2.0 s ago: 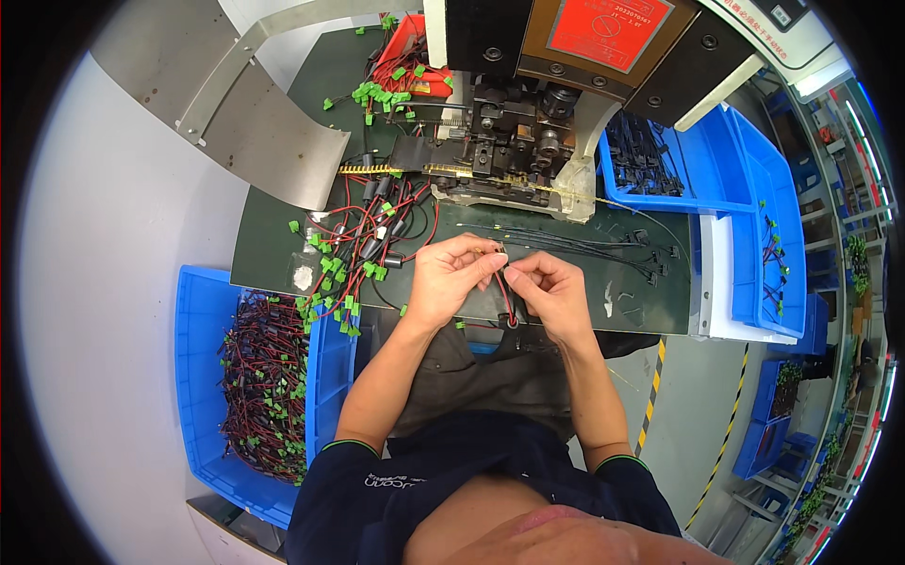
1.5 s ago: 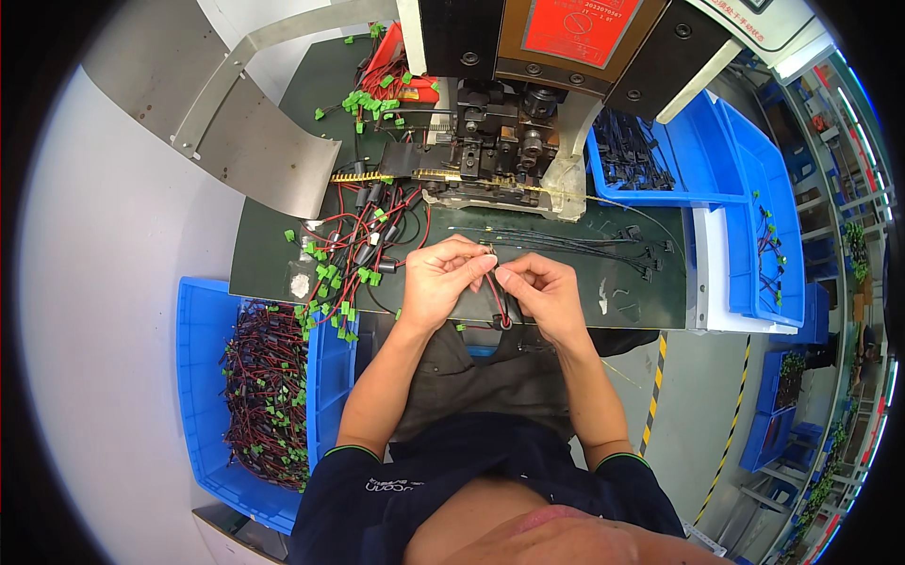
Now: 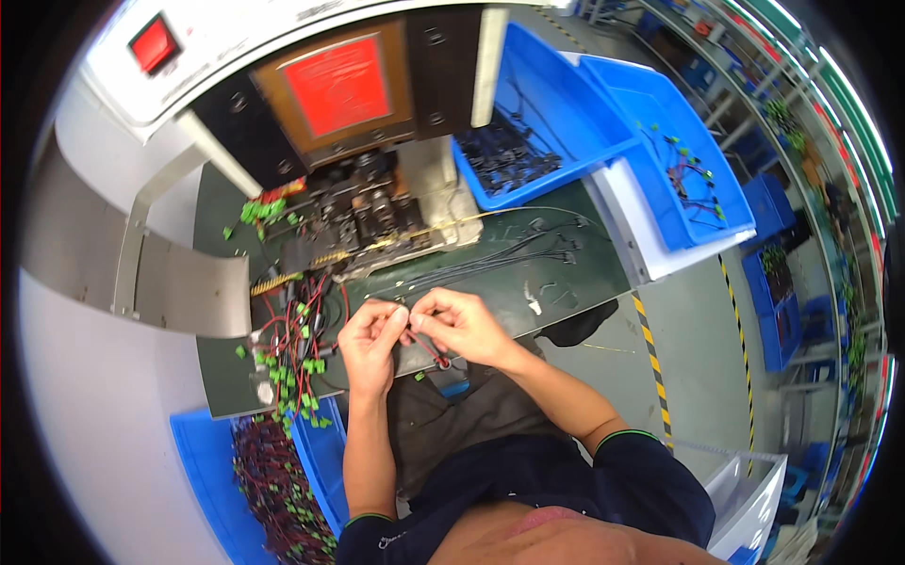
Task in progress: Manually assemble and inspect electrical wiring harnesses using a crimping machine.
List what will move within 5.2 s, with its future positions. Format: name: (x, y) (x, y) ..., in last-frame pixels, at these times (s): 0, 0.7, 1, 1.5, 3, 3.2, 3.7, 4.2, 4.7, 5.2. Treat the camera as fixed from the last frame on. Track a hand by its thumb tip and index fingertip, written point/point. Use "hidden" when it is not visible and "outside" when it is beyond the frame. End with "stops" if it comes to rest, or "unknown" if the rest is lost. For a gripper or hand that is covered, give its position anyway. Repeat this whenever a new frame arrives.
red and black wire harness with green connectors: (441, 360) (429, 375) (432, 375) (436, 363) (447, 353) (448, 353) (425, 321) (426, 325) (426, 328) hidden
red and black wire harness with green connectors: hidden hidden hidden hidden hidden hidden hidden hidden (308, 332) (256, 369)
left hand: (403, 315)/(402, 312) (405, 326)/(403, 320) (405, 324)/(403, 319) (408, 312)/(408, 303) (407, 317)/(402, 308) (380, 334)/(375, 328) (320, 295)/(314, 274) (329, 308)/(321, 290) (308, 337)/(297, 322) (244, 360)/(246, 352)
right hand: (416, 319)/(415, 320) (416, 325)/(409, 335) (414, 329)/(415, 348) (417, 318)/(415, 329) (424, 300)/(416, 316) (428, 293)/(417, 305) (406, 243)/(394, 254) unknown

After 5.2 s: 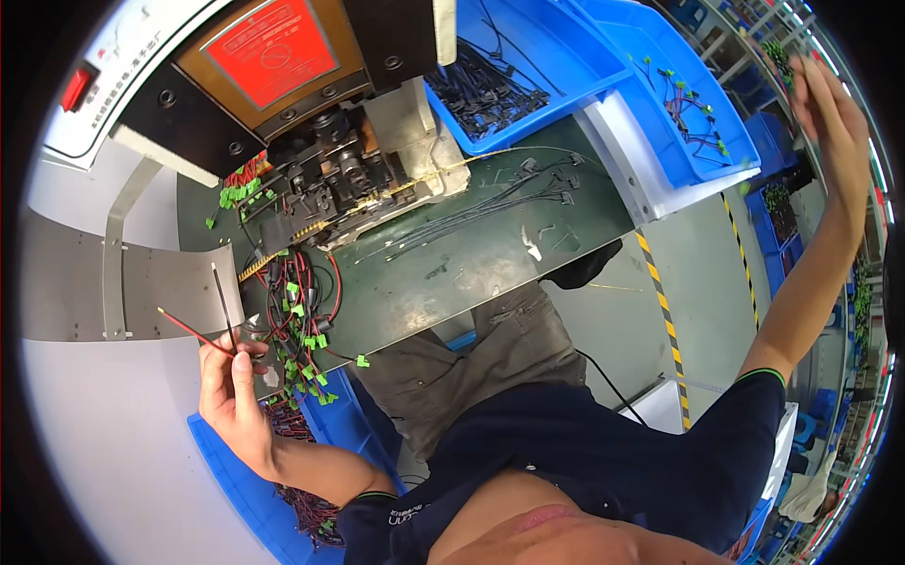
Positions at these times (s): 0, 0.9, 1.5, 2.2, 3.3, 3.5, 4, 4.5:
red and black wire harness with green connectors: (252, 359) (252, 526) (441, 292) (437, 312) (443, 316) (443, 316) (433, 322) (431, 320)
black lead wire with black plug: hidden hidden (451, 278) (451, 289) (436, 291) (435, 292) (427, 295) (428, 294)
left hand: (238, 353)/(239, 343) (216, 556)/(219, 532) (419, 269)/(410, 252) (403, 268)/(393, 248) (402, 267)/(398, 253) stops
right hand: (810, 73)/(786, 56) (443, 196)/(441, 186) (441, 259)/(438, 258) (427, 262)/(425, 259) (425, 268)/(425, 267) (424, 270)/(424, 268) (418, 258)/(418, 265) (414, 266)/(411, 280)

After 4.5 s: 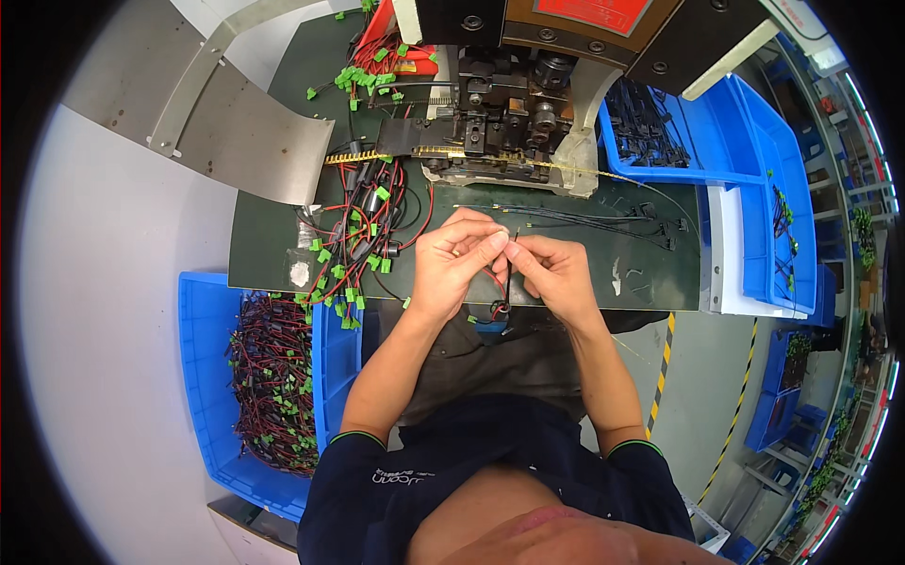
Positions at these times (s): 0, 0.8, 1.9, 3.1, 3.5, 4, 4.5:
red and black wire harness with green connectors: (499, 307) (499, 308) (697, 336) (499, 258) (506, 275) (792, 301) (792, 301)
black lead wire with black plug: (509, 281) (511, 286) hidden (512, 278) (523, 280) (790, 324) (790, 324)
red and black wire harness with green connectors: hidden hidden hidden (229, 331) (202, 416) (225, 362) (413, 393)
left hand: (499, 240)/(502, 233) (503, 240)/(508, 231) (367, 196)/(367, 166) (183, 327)/(174, 285) (147, 495)/(114, 426) (185, 322)/(172, 288) (419, 360)/(433, 347)
right hand: (509, 249)/(497, 259) (512, 248)/(501, 257) (755, 296)/(733, 294) (522, 172)/(506, 178) (543, 200)/(521, 210) (877, 266)/(870, 245) (700, 270)/(704, 266)

